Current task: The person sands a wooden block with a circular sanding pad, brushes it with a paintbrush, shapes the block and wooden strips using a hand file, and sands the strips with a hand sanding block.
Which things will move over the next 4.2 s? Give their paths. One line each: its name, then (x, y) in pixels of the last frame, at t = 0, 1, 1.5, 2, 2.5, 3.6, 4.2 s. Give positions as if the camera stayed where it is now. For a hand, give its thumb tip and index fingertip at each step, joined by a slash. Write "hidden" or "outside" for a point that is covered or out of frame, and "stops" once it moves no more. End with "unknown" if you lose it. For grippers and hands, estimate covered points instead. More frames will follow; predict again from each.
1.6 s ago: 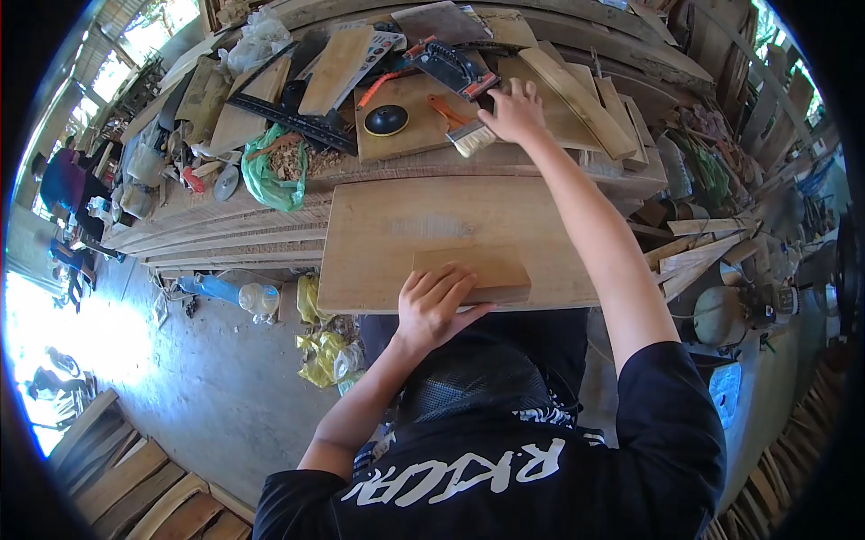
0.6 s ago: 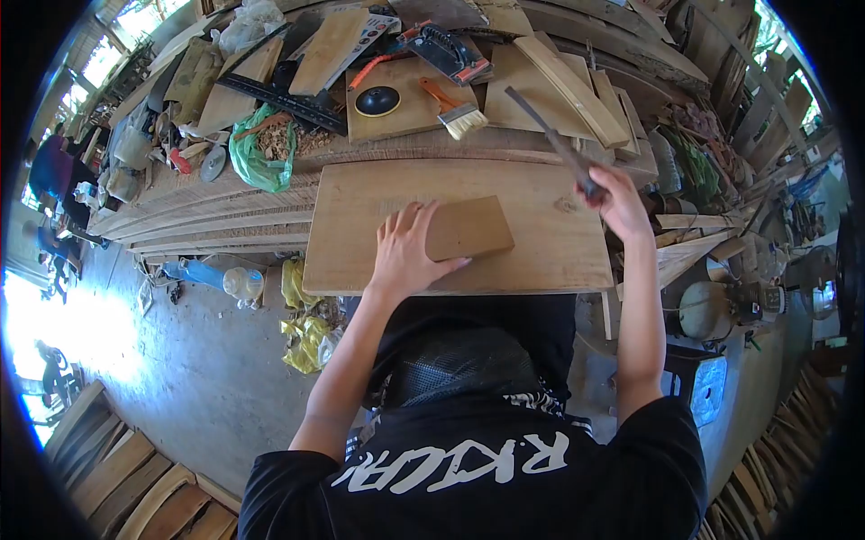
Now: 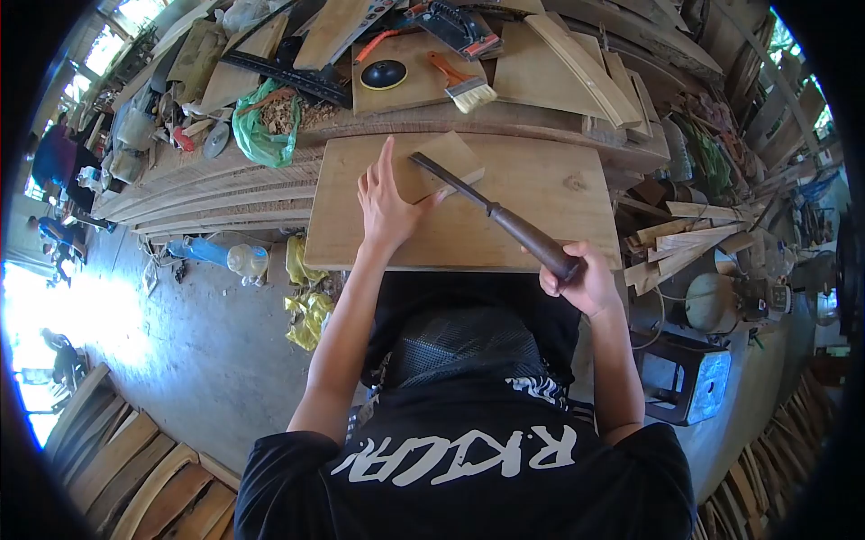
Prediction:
long hand file with dark wooden handle: (497, 212) (480, 220) (493, 231) (495, 230) (503, 228) (487, 225) (503, 238)
left hand: (440, 196)/(390, 139) (440, 186)/(420, 144) (441, 183)/(406, 131) (429, 183)/(385, 130) (425, 189)/(379, 159) (407, 173)/(360, 144) (403, 187)/(389, 137)
right hand: (569, 243)/(528, 251) (506, 287)/(505, 235) (520, 298)/(517, 243) (522, 299)/(522, 243) (537, 292)/(541, 244) (503, 295)/(511, 260) (522, 294)/(529, 278)

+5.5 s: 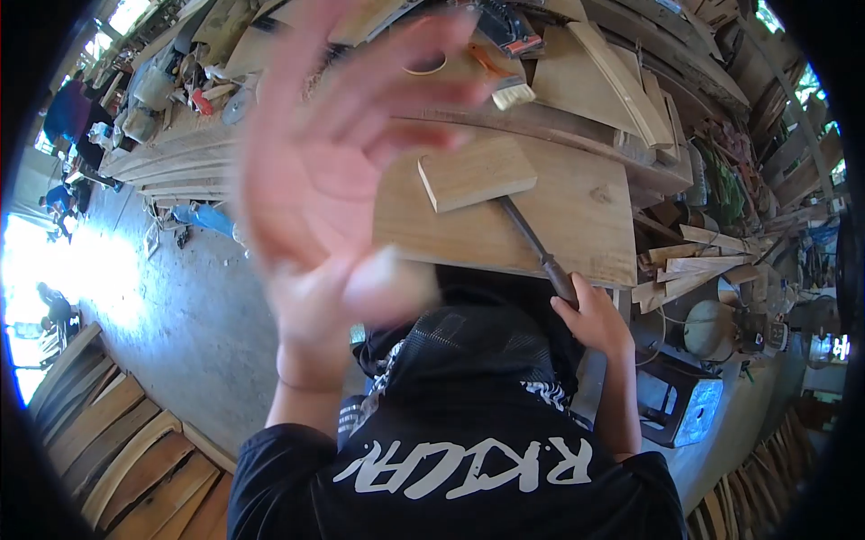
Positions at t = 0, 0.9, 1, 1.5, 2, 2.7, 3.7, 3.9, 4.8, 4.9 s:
carved wooden block: (477, 173) (477, 173) (477, 173) (501, 172) (514, 183) (460, 138) (510, 140) (511, 154) (545, 144) (560, 148)
long hand file with dark wooden handle: (537, 244) (538, 250) (538, 248) (537, 248) (539, 251) (548, 240) (531, 237) (537, 235) (562, 145) (568, 150)
left hand: (426, 281)/(353, 4) (461, 244)/outside (487, 169)/(456, 69) (470, 209)/(453, 127) (470, 192)/(481, 164) (389, 134)/(475, 127) (501, 194)/(440, 115) (502, 220)/(455, 124) (487, 152)/(491, 125) (507, 159)/(504, 122)
right hand: (555, 302)/(571, 290) (554, 299)/(569, 285) (554, 299)/(570, 284) (552, 298)/(569, 279) (551, 297)/(567, 280) (560, 289)/(567, 295) (536, 273)/(527, 277) (533, 279)/(533, 280) (532, 206)/(527, 183) (531, 200)/(528, 177)

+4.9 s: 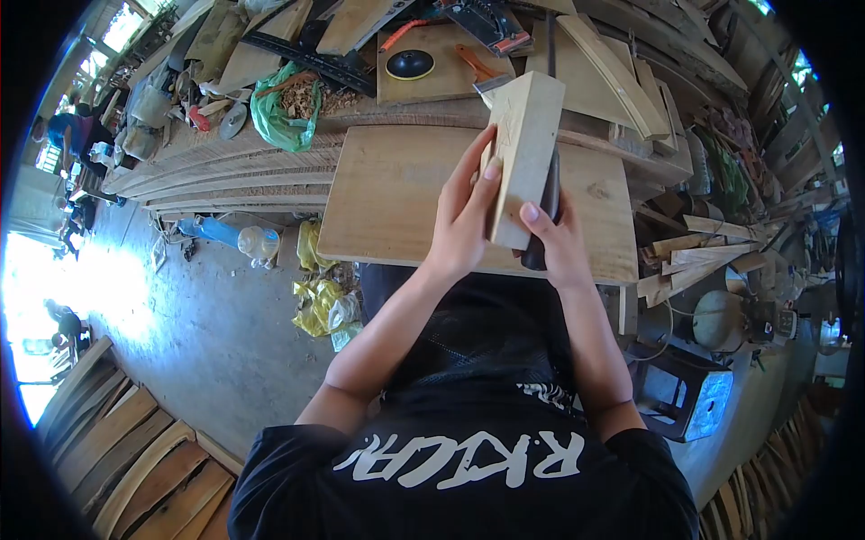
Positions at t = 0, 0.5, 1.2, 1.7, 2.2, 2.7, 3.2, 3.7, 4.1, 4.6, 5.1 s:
carved wooden block: (522, 157) (555, 177) (519, 207) (453, 172) (456, 158) (454, 166) (453, 166) (459, 171) (454, 167) stops
long hand file with dark wooden handle: (556, 148) (578, 73) (520, 101) (569, 207) (530, 238) (524, 243) (525, 238) (529, 239) (521, 228) (515, 225) (513, 223)
left hand: (492, 163)/(488, 125) (554, 301)/(558, 224) (514, 238)/(516, 217) (436, 169)/(434, 166) (447, 159)/(441, 147) (453, 169)/(438, 151) (439, 161)/(436, 150) (440, 163)/(444, 159) stops
right hand: (518, 203)/(518, 178) (591, 224)/(547, 184) (550, 205)/(531, 201) (578, 260)/(581, 269) (546, 286)/(554, 278) (539, 287)/(538, 262) (541, 278)/(536, 259) (544, 272)/(537, 271) (538, 265)/(534, 265) (530, 261)/(527, 265) (528, 259)/(532, 269)

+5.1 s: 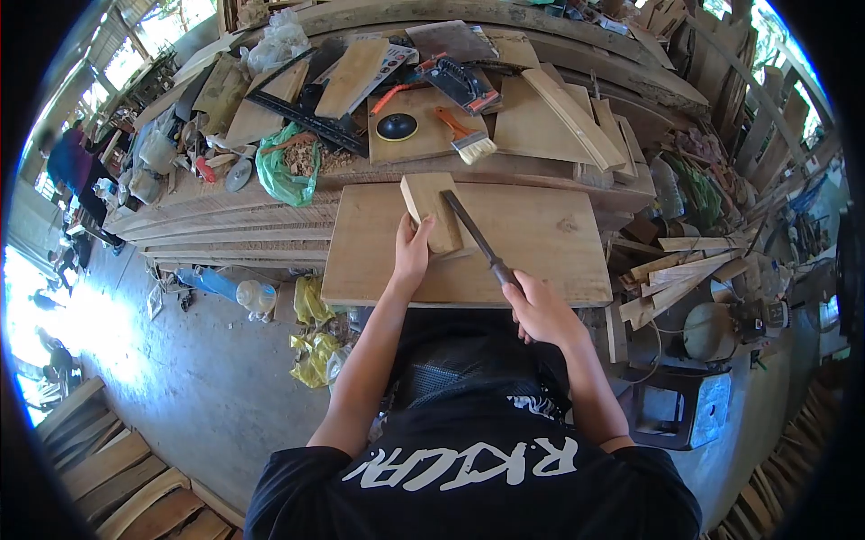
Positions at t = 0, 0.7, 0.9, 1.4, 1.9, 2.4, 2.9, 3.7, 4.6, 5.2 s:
carved wooden block: (432, 213) (435, 209) (433, 202) (434, 197) (445, 200) (442, 242) (419, 219) (429, 217) (466, 211) (466, 212)
long hand file with dark wooden handle: (491, 256) (492, 258) (492, 260) (505, 271) (542, 259) (536, 267) (514, 276) (498, 273) (507, 263) (507, 262)
left hand: (428, 217)/(427, 208) (432, 218)/(422, 200) (428, 217)/(413, 193) (437, 227)/(415, 196) (439, 239)/(415, 201) (424, 239)/(409, 201) (416, 202)/(385, 187) (443, 229)/(431, 194) (483, 206)/(471, 177) (486, 205)/(471, 178)
right hand: (506, 285)/(511, 295) (505, 285)/(507, 297) (505, 287)/(508, 298) (516, 312)/(516, 301) (547, 305)/(545, 283) (546, 313)/(545, 293) (526, 316)/(527, 314) (509, 314)/(509, 306) (503, 297)/(507, 293) (503, 291)/(505, 291)

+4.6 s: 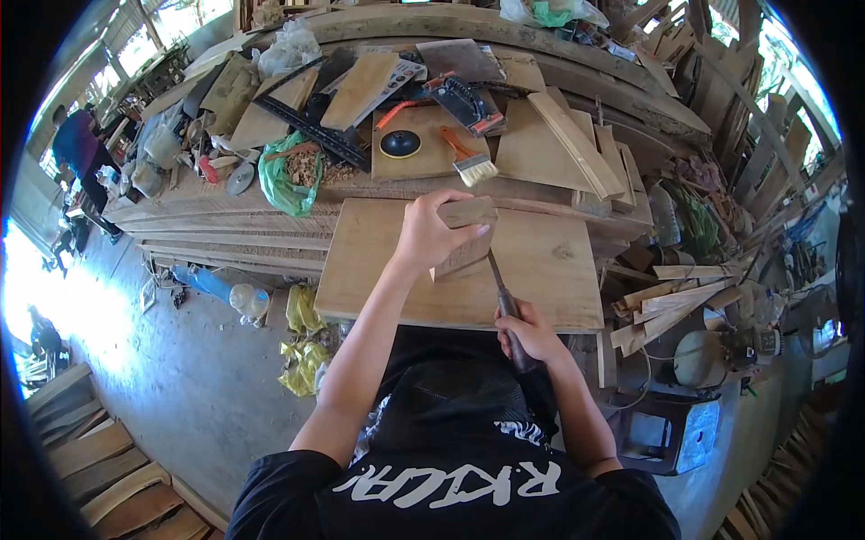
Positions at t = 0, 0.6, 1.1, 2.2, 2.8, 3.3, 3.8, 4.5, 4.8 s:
carved wooden block: (464, 235) (465, 237) (460, 234) (465, 259) (460, 255) (452, 253) (452, 252) (454, 268) (448, 273)
long hand file with dark wooden handle: (501, 288) (501, 287) (498, 291) (515, 301) (522, 286) (472, 290) (458, 289) (521, 280) (519, 278)
left hand: (481, 231)/(470, 201) (484, 230)/(470, 203) (470, 268)/(449, 231) (438, 281)/(440, 239) (446, 269)/(443, 226) (445, 291)/(431, 280) (444, 294)/(430, 279) (421, 295)/(435, 253) (394, 294)/(394, 253)
right hand: (495, 322)/(499, 318) (496, 315)/(497, 315) (493, 316)/(494, 318) (510, 325)/(509, 327) (517, 317)/(519, 325) (492, 313)/(510, 307) (478, 319)/(499, 304) (534, 302)/(548, 308) (530, 304)/(546, 305)

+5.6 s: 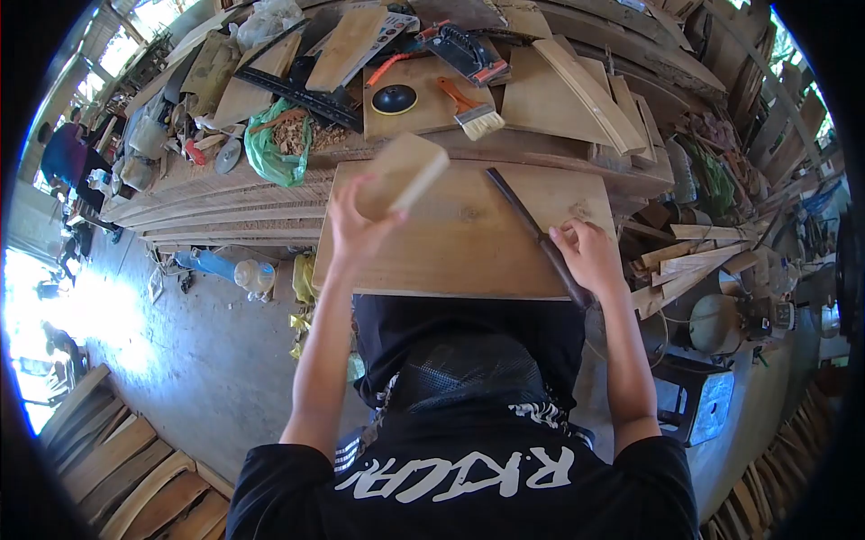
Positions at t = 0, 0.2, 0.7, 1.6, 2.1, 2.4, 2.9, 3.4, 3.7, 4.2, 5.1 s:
carved wooden block: (401, 178) (341, 101) (366, 77) (361, 105) stops
long hand file with dark wooden handle: (541, 236) (534, 233) (534, 233) (534, 233) (534, 233) (534, 233) (533, 237) (521, 278) (526, 302) (509, 296) (426, 249)
long grooved wooden strip: (593, 94) (593, 94) (581, 87) (436, 229) (425, 244) (420, 229) (406, 239) (372, 210) stops
left hand: (400, 216)/(370, 175) (350, 127)/(317, 102) (380, 95)/(355, 80) (338, 185)/(376, 182) (307, 208)/(344, 210) (340, 201)/(348, 190) (352, 192)/(382, 196) (316, 180)/(350, 183) (308, 184)/(346, 186) (310, 188)/(346, 191) (313, 191)/(353, 194)
right hand: (554, 229)/(566, 230) (607, 163)/(619, 153) (599, 125)/(619, 110) (513, 285)/(516, 246) (510, 279)/(514, 254) (507, 269)/(515, 258) (536, 265)/(554, 244) (549, 305)/(559, 297) (557, 330)/(565, 314) (539, 323)/(550, 301) (456, 277)/(477, 268)

